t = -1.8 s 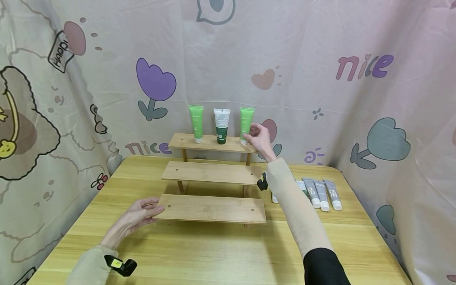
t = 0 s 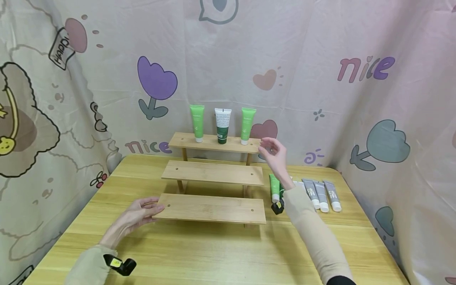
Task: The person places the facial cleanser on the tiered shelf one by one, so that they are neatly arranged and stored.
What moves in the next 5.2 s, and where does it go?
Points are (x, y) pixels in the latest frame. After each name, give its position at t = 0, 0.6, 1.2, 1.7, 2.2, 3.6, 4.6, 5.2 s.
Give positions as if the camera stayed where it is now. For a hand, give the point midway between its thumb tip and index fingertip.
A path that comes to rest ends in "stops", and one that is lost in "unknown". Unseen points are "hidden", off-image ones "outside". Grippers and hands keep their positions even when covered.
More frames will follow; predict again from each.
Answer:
light green cleanser tube: (275, 187) (275, 187) (275, 187) (275, 187) (275, 187) (276, 199) (278, 204) (278, 204)
right hand: (257, 144) (277, 176) (277, 196) (274, 196) (272, 198) (281, 209) stops

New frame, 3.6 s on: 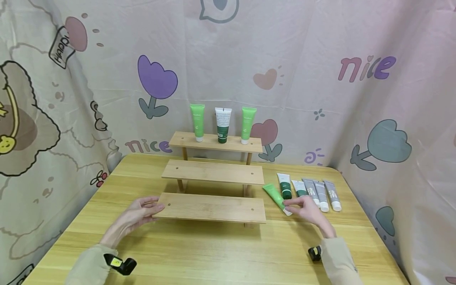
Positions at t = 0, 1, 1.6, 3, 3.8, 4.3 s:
light green cleanser tube: (276, 198) (278, 203) (278, 203) (282, 193) (287, 182) (285, 174)
right hand: (281, 208) (284, 209) (283, 211) (286, 202) (289, 191) (284, 184)

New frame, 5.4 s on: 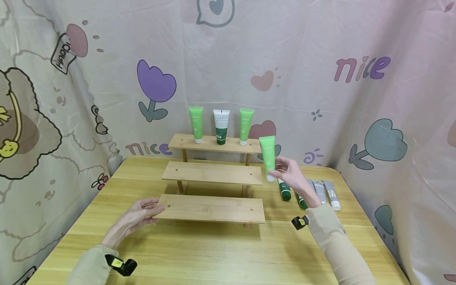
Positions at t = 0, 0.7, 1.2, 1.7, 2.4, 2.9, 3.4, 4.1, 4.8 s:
light green cleanser tube: (269, 157) (248, 150) (233, 148) (218, 150) (204, 151) (198, 152) (194, 154) (191, 154) (190, 153)
right hand: (265, 167) (244, 160) (228, 159) (214, 160) (199, 160) (192, 161) (188, 162) stops

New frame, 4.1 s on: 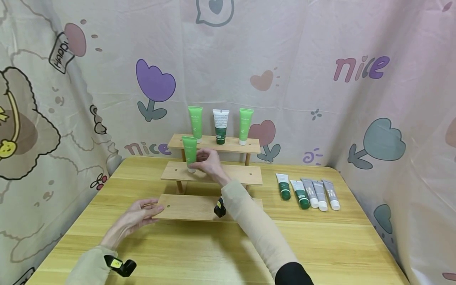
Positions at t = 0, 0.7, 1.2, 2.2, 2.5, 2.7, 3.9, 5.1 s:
right hand: (185, 162) (184, 162) (184, 162) (225, 172) (263, 181) (276, 185) (281, 196) (284, 200)

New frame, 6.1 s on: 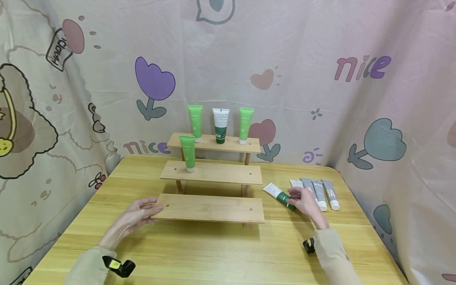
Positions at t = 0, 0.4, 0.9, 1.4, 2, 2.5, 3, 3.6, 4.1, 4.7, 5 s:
white and dark green tube: (280, 196) (280, 195) (279, 195) (280, 195) (280, 190) (280, 185) (280, 181) (280, 177) (277, 174) (268, 166) (263, 162)
right hand: (285, 198) (282, 198) (280, 199) (281, 199) (282, 195) (280, 191) (279, 187) (277, 183) (274, 179) (265, 171) (261, 167)

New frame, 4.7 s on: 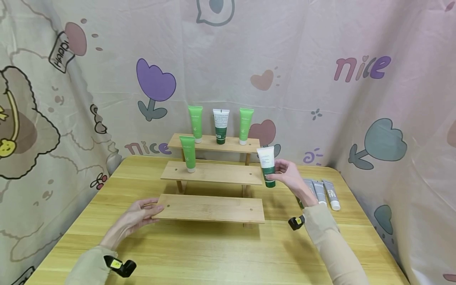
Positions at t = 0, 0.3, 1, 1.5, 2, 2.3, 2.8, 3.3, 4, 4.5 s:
white and dark green tube: (268, 166) (263, 162) (248, 156) (237, 155) (230, 155) (226, 155) (220, 155) (217, 156) stops
right hand: (265, 171) (261, 168) (244, 160) (232, 159) (224, 160) (220, 159) (215, 158) (211, 159) stops

